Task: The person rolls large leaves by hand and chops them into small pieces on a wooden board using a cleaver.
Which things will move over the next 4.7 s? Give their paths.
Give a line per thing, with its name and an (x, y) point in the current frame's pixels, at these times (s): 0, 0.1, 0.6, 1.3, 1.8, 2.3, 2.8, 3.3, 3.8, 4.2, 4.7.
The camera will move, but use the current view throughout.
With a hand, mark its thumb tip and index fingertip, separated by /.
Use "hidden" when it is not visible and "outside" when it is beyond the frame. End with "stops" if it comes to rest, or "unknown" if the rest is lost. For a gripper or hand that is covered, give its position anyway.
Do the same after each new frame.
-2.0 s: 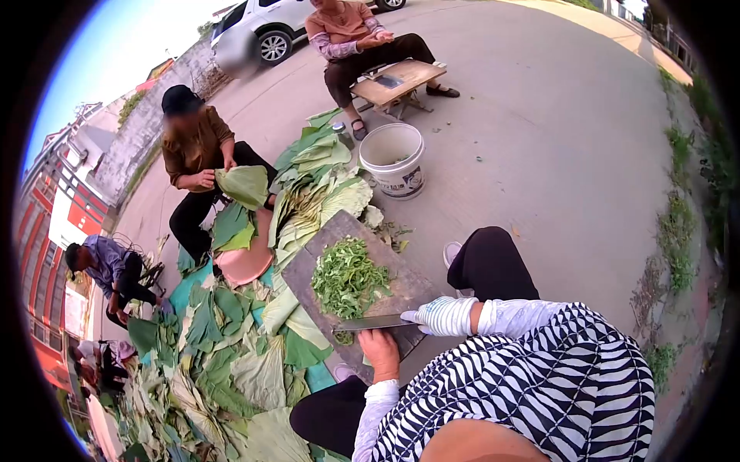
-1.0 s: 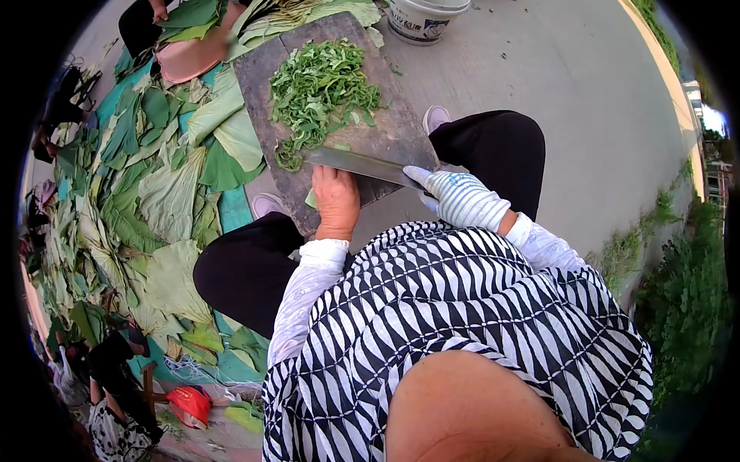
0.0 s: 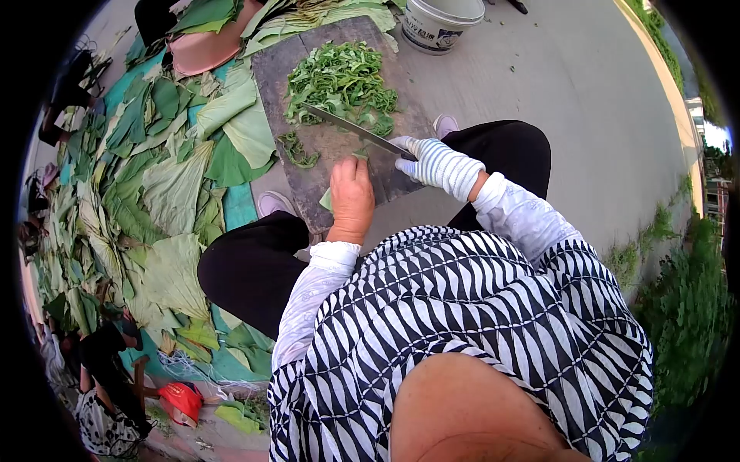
steel cleaver with black handle: (364, 133) (356, 128) (321, 139) (364, 145) (387, 169) (337, 143) (338, 127) (388, 171) (345, 142) (332, 137) (332, 125)
rolled green leaf: (340, 185) (341, 185) (343, 184) (336, 176) (338, 176) (339, 178) (336, 178) (336, 178) (336, 177) (337, 181) (344, 170)
left hand: (365, 174)/(363, 156) (366, 175)/(364, 156) (369, 175)/(363, 155) (362, 160)/(359, 148) (362, 163)/(361, 152) (363, 159)/(362, 140) (362, 161)/(360, 153) (359, 163)/(357, 153) (359, 162)/(357, 152) (361, 165)/(359, 156) (355, 156)/(355, 147)
right hand: (399, 163)/(390, 142) (393, 159)/(388, 137) (368, 138)/(354, 126) (398, 167)/(389, 142) (422, 182)/(413, 160) (389, 166)/(381, 146) (376, 151)/(367, 130) (419, 183)/(411, 163) (392, 167)/(380, 146) (379, 160)/(371, 148) (370, 147)/(364, 126)

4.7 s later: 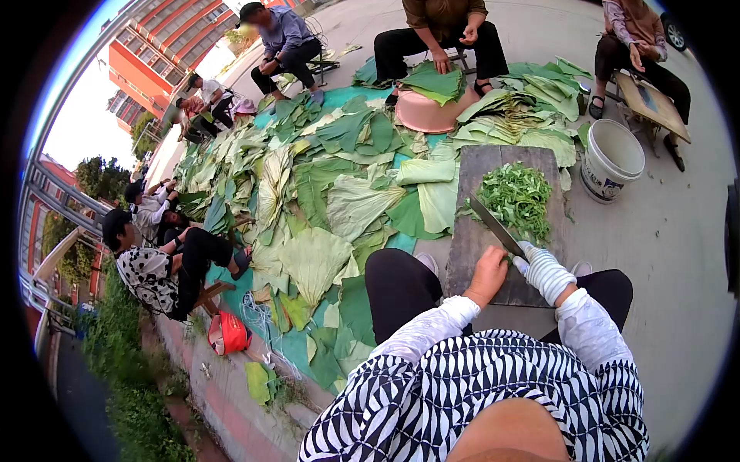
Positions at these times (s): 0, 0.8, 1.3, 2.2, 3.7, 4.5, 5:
steel cleaver with black handle: (498, 229) (497, 224) (500, 225) (506, 234) (515, 234) (521, 230) (522, 229)
rolled green leaf: (491, 264) hidden hidden (495, 257) (499, 251) (504, 262) (512, 266)
left hand: (503, 258)/(506, 252) (507, 264)/(505, 262) (508, 260)/(506, 257) (498, 256)/(494, 250) (507, 257)/(505, 244) (503, 245)/(504, 240) (514, 246)/(515, 241)
right hand: (516, 256)/(519, 240) (517, 252)/(517, 232) (519, 255)/(518, 240) (526, 265)/(528, 255) (531, 264)/(532, 256) (540, 254)/(538, 245) (520, 246)/(522, 246)

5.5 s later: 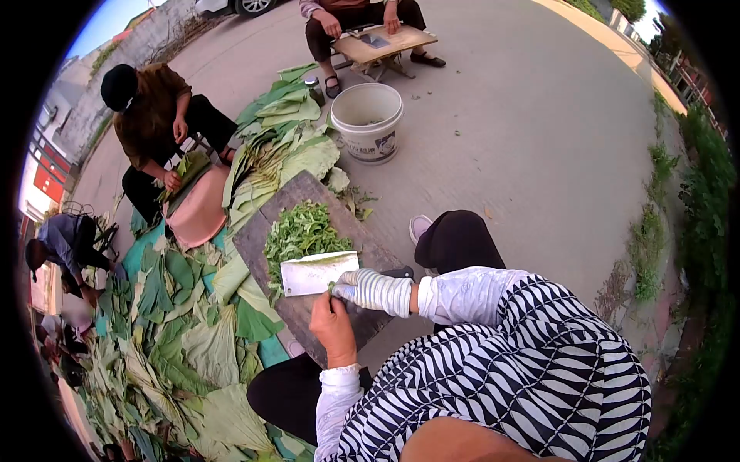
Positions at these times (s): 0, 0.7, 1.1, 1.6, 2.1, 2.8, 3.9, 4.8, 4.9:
steel cleaver with black handle: (324, 273) (324, 273) (324, 273) (324, 273) (324, 273) (324, 273) (324, 272) (298, 300) (294, 308)
rolled green leaf: (334, 296) (341, 302) (340, 302) (331, 299) (332, 303) (333, 303) (267, 307) (225, 313) (224, 315)
left hand: (333, 294)/(330, 287) (340, 292)/(330, 283) (341, 292)/(337, 285) (342, 293)/(331, 291) (342, 297)/(329, 291) (341, 296)/(332, 292) (275, 300)/(271, 294) (228, 310)/(225, 309) (226, 311)/(224, 309)
right hand: (334, 287)/(338, 293) (335, 283)/(332, 287) (334, 285)/(329, 285) (334, 286)/(329, 287) (337, 284)/(336, 291) (337, 286)/(338, 291) (351, 271)/(346, 266) (314, 305)/(311, 296) (307, 310)/(305, 302)

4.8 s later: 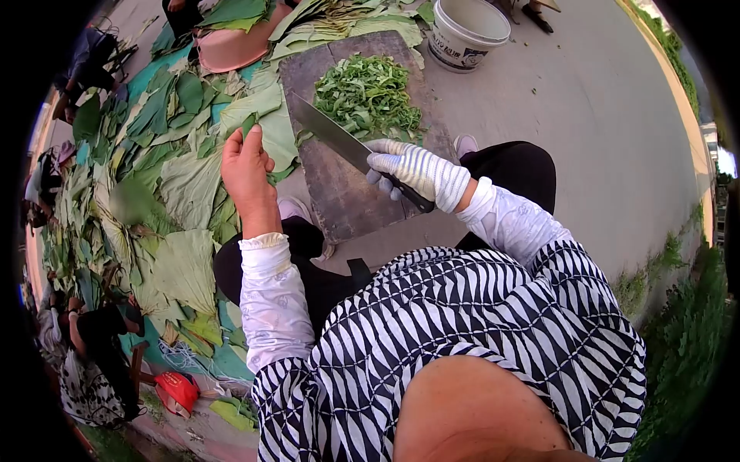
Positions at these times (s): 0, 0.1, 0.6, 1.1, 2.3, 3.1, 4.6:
steel cleaver with black handle: (347, 144) (334, 152) (375, 125) (386, 125) (407, 94) (382, 114) (347, 153)
rolled green leaf: (247, 127) (244, 128) (260, 127) (327, 139) (364, 166) stops
left hand: (255, 123)/(249, 122) (252, 123)/(247, 123) (270, 124)/(264, 121) (332, 140)/(328, 137) (373, 166)/(366, 158) stops
right hand: (369, 156)/(361, 147) (355, 159)/(348, 152) (392, 147)/(389, 137) (415, 148)/(406, 134) (432, 135)/(427, 94) (430, 158)/(409, 120) (395, 171)/(360, 152)

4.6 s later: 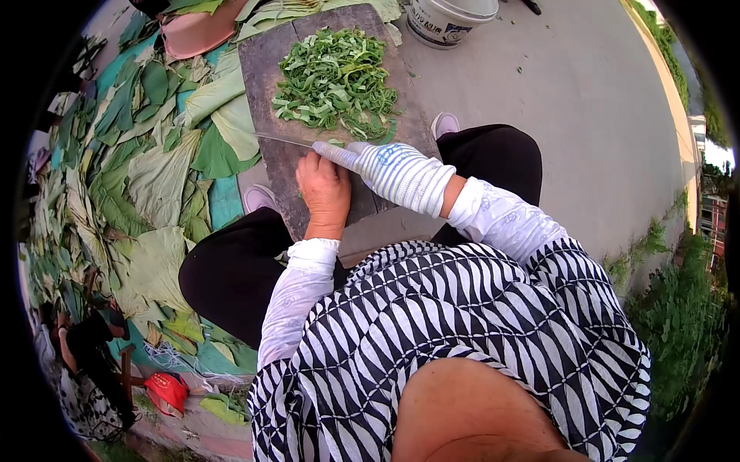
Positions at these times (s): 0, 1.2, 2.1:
steel cleaver with black handle: (310, 146) (328, 154) (328, 121)
right hand: (365, 164)/(324, 144) (386, 174)/(365, 153) (369, 144)/(362, 125)

